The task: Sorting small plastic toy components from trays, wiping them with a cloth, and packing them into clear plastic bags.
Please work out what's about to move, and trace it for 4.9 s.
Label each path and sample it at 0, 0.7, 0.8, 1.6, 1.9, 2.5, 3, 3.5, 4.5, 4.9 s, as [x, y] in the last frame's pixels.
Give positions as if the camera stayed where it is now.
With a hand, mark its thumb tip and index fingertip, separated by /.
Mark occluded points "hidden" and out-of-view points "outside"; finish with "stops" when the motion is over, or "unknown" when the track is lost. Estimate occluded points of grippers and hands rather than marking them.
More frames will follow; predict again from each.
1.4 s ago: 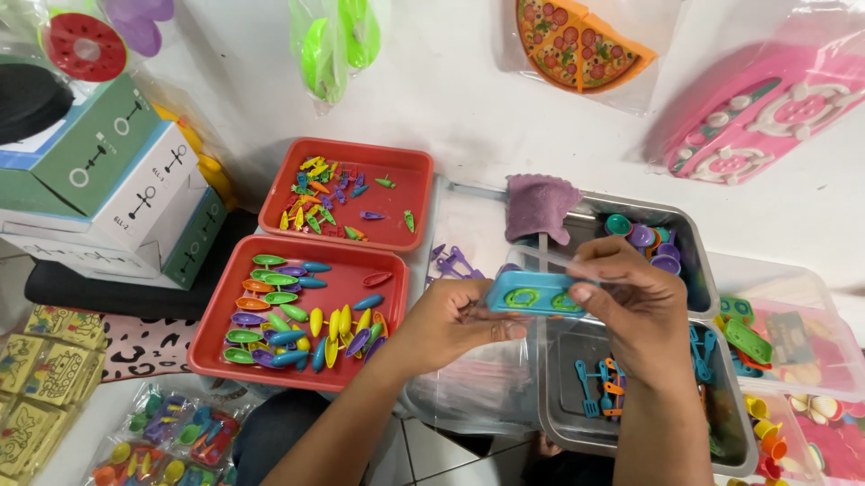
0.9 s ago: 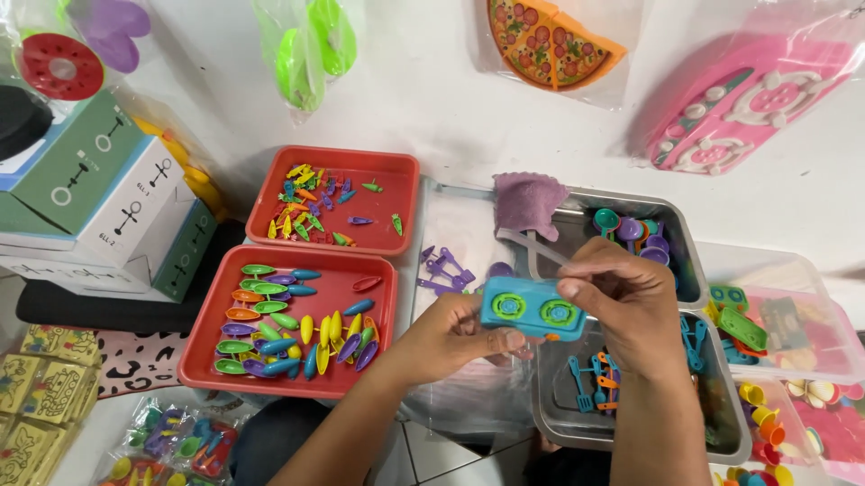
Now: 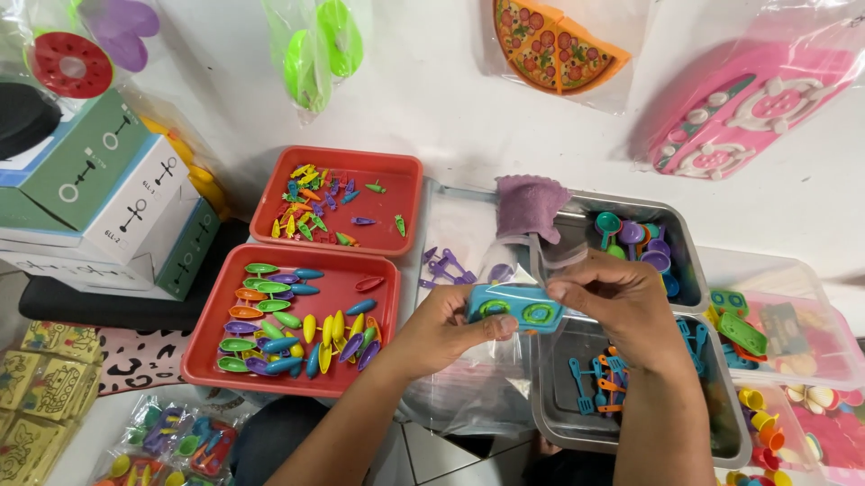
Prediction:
blue toy stove with green burners: [515, 308] [518, 302] [520, 308] [527, 316] [524, 321] [516, 324] [509, 334] [474, 307] [487, 328] [472, 401]
clear plastic bag: [520, 300] [532, 280] [538, 280] [554, 270] [556, 266] [554, 254] [566, 223] [475, 198] [485, 280] [452, 332]
left hand: [508, 326]/[504, 325] [509, 334]/[515, 321] [510, 336]/[517, 319] [513, 343]/[520, 324] [516, 346]/[519, 329] [511, 336]/[521, 307] [512, 330]/[523, 308] [481, 280]/[491, 269] [484, 288]/[489, 266] [434, 252]/[447, 233]
right hand: [555, 285]/[554, 286] [537, 287]/[544, 275] [538, 289]/[544, 278] [541, 288]/[543, 283] [537, 291]/[541, 278] [527, 301]/[527, 288] [538, 293]/[542, 266] [513, 297]/[513, 294] [506, 330]/[496, 291] [485, 388]/[474, 355]

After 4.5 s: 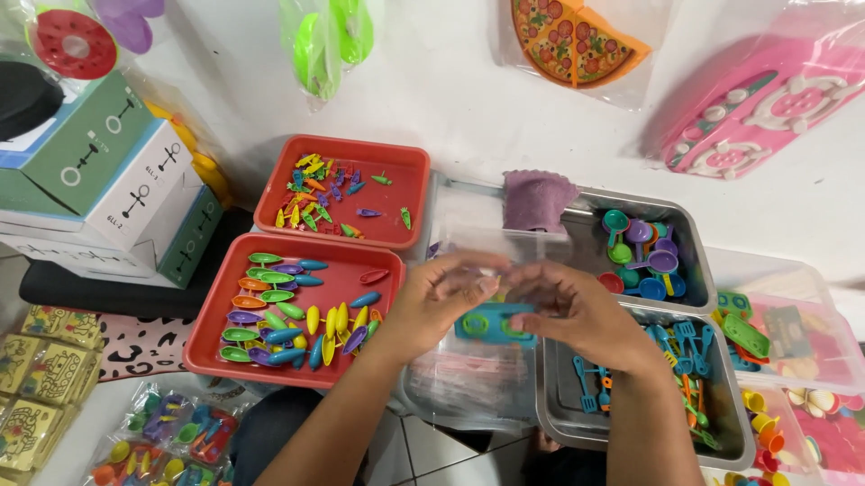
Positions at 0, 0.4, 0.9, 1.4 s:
blue toy stove with green burners: [495, 325] [477, 398] [467, 383] [456, 380]
clear plastic bag: [495, 277] [460, 328] [473, 307] [466, 302]
left hand: [495, 284]/[500, 262] [445, 247]/[458, 228] [472, 279]/[474, 242] [466, 265]/[477, 253]
right hand: [514, 327]/[505, 288] [491, 386]/[480, 351] [509, 300]/[500, 295] [497, 250]/[496, 236]

